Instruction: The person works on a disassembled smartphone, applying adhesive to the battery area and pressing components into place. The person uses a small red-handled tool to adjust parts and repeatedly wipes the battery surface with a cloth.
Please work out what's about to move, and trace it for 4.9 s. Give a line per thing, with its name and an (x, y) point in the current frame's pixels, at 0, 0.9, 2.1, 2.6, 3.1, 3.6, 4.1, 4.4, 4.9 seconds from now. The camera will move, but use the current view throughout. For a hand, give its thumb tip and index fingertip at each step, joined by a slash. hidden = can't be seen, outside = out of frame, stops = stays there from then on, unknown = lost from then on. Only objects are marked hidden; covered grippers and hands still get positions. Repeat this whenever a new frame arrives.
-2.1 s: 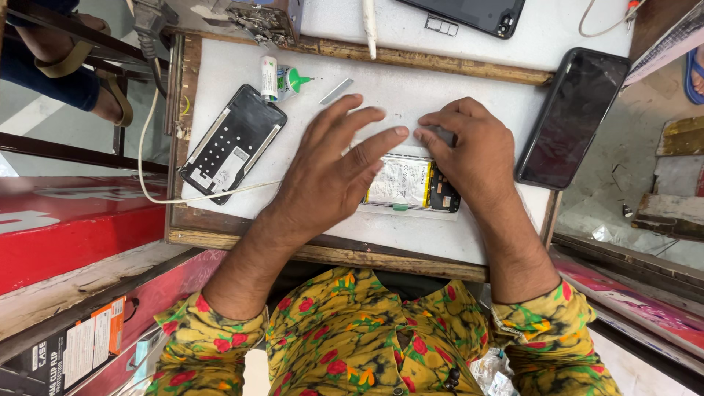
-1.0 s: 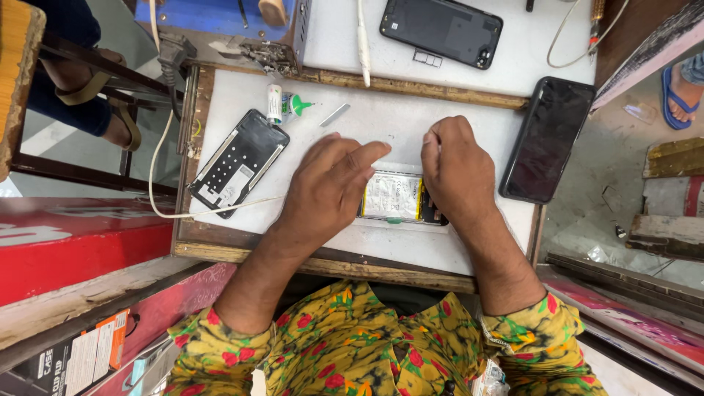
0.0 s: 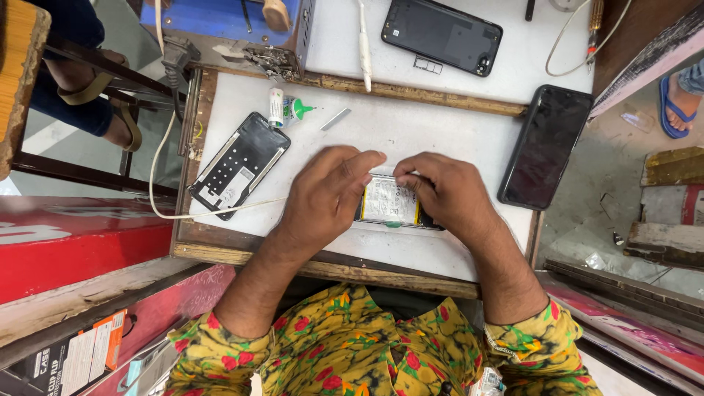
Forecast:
small red-handled screwdriver: hidden hidden (363, 176) (362, 194) (342, 182) (341, 193) (347, 195) hidden hidden
left hand: (361, 183)/(382, 150) (369, 188)/(383, 157) (371, 182)/(371, 148) (377, 197)/(351, 170) (357, 183)/(328, 162) (354, 195)/(329, 171) (360, 198)/(346, 174) (361, 214)/(385, 192) (363, 210)/(382, 181)
right hand: (398, 179)/(398, 171) (385, 209)/(394, 196) (387, 208)/(391, 196) (384, 205)/(388, 191) (400, 178)/(402, 156) (441, 153)/(442, 144) (444, 148)/(442, 142) (444, 146)/(442, 138) (436, 148)/(439, 144)

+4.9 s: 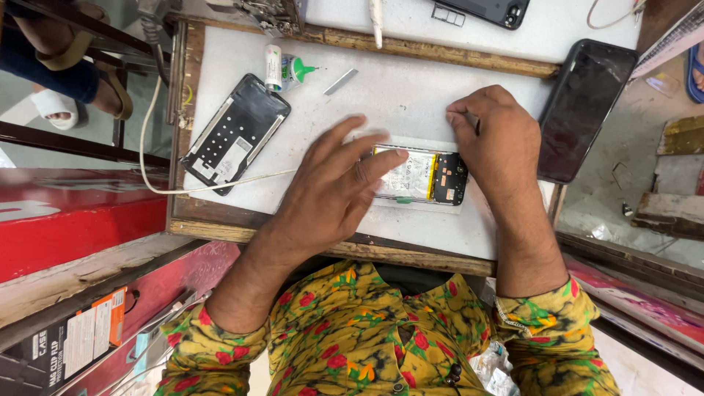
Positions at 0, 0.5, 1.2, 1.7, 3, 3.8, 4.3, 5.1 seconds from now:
left hand: (372, 186)/(395, 154) (377, 174)/(397, 142) (381, 180)/(400, 147) (385, 181)/(401, 151) (374, 178)/(401, 154) (371, 185)/(399, 160) (377, 183)/(405, 162) (377, 173)/(352, 143)
right hand: (453, 117)/(456, 113) (454, 116)/(458, 118) (454, 118)/(462, 118) (455, 111)/(464, 109) (453, 112)/(464, 115) (425, 139)/(431, 133) (413, 158)/(417, 148) (387, 183)/(389, 172)

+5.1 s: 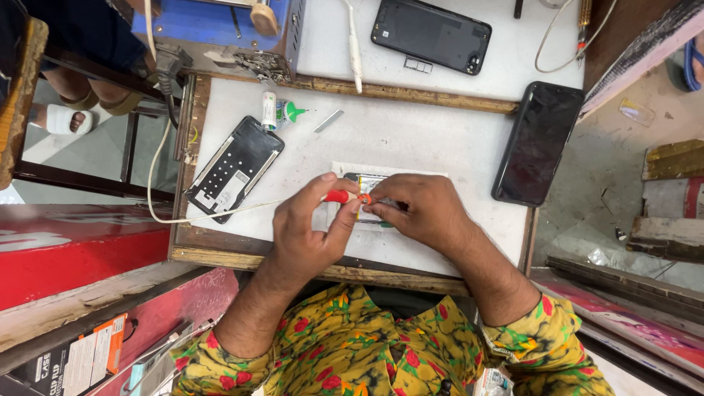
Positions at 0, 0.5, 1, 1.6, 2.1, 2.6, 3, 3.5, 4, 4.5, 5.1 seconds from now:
small red-handled screwdriver: (347, 197) (349, 201) (353, 204) (297, 205) (300, 207) (299, 208) (303, 212) (314, 200) (323, 197) stops
left hand: (358, 202)/(332, 177) (360, 204)/(334, 182) (366, 206)/(345, 188) (309, 210)/(262, 190) (314, 212)/(270, 191) (312, 213)/(268, 192) (316, 216)/(273, 195) (327, 201)/(293, 186) (337, 199)/(306, 184) stops
right hand: (372, 211)/(373, 202) (372, 209)/(376, 197) (368, 208)/(373, 192) outside outside outside (431, 177)/(432, 172) (367, 263)/(363, 241) (353, 267)/(351, 233) (354, 263)/(355, 229) (356, 260)/(355, 230)

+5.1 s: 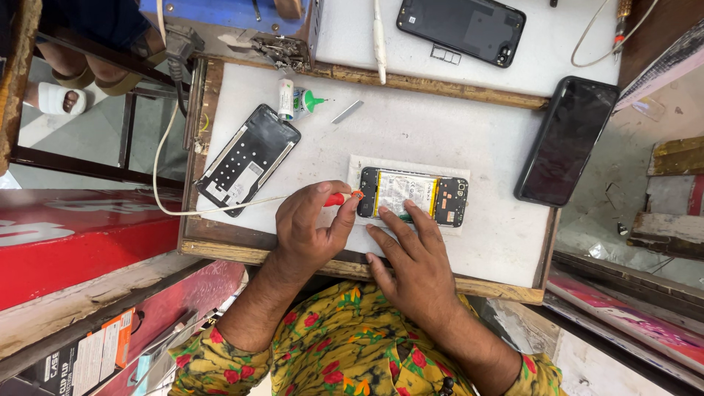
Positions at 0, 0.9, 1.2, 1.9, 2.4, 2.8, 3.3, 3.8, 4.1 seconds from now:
small red-handled screwdriver: (341, 198) (354, 204) (360, 216) (371, 216) hidden hidden hidden hidden hidden
left hand: (355, 197)/(324, 184) (364, 204)/(340, 191) (368, 217)/(351, 206) (373, 222)/(369, 213) (371, 234)/(401, 216) (372, 229)/(392, 206) (373, 233)/(390, 215) (375, 236)/(396, 218) (374, 240)/(398, 223)

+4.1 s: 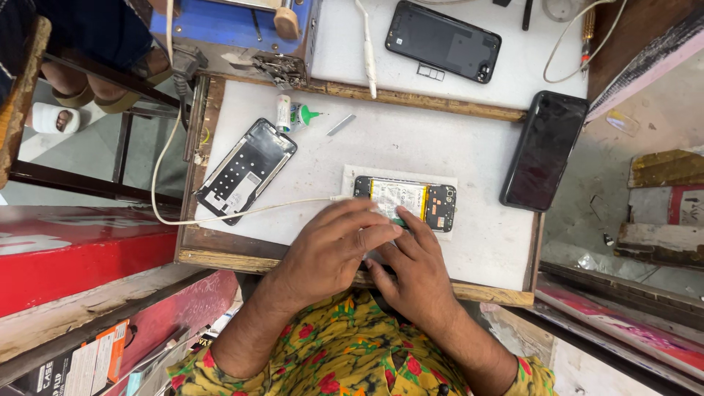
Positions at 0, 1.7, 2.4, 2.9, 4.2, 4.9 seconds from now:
small red-handled screwdriver: hidden hidden (371, 224) (369, 221) (341, 209) (341, 210)
black phone back cover with camera cutout: (443, 42) (451, 24) (453, 29) stops
left hand: (371, 245)/(394, 226) (374, 231)/(389, 211) (367, 239)/(398, 230) (365, 236)/(393, 225) (346, 215)/(326, 187) (349, 214)/(329, 187)
right hand: (373, 264)/(375, 238) outside outside outside outside outside

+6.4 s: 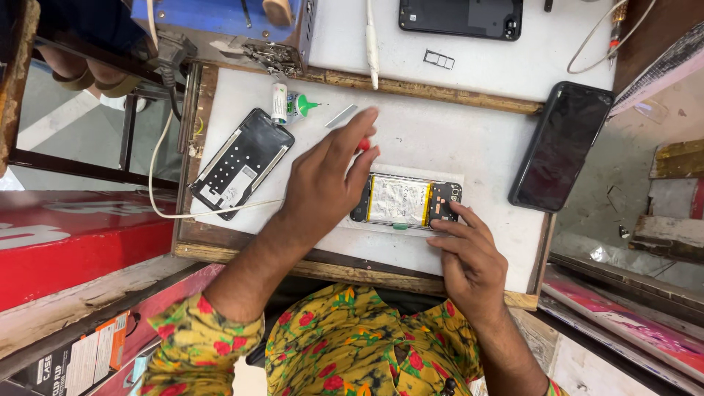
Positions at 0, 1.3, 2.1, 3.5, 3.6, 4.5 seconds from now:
small red-handled screwdriver: (363, 144) (340, 220) (348, 229) (353, 238) (352, 238) (349, 204)
left hand: (376, 154)/(368, 111) (343, 229)/(311, 204) (351, 238)/(322, 211) (363, 241)/(337, 221) (360, 241)/(336, 223) (361, 205)/(339, 193)
right hand: (446, 244)/(431, 240) (395, 240)/(403, 214) (394, 237)/(395, 229) (383, 242)/(385, 231) (382, 242)/(384, 230) (392, 237)/(395, 220)

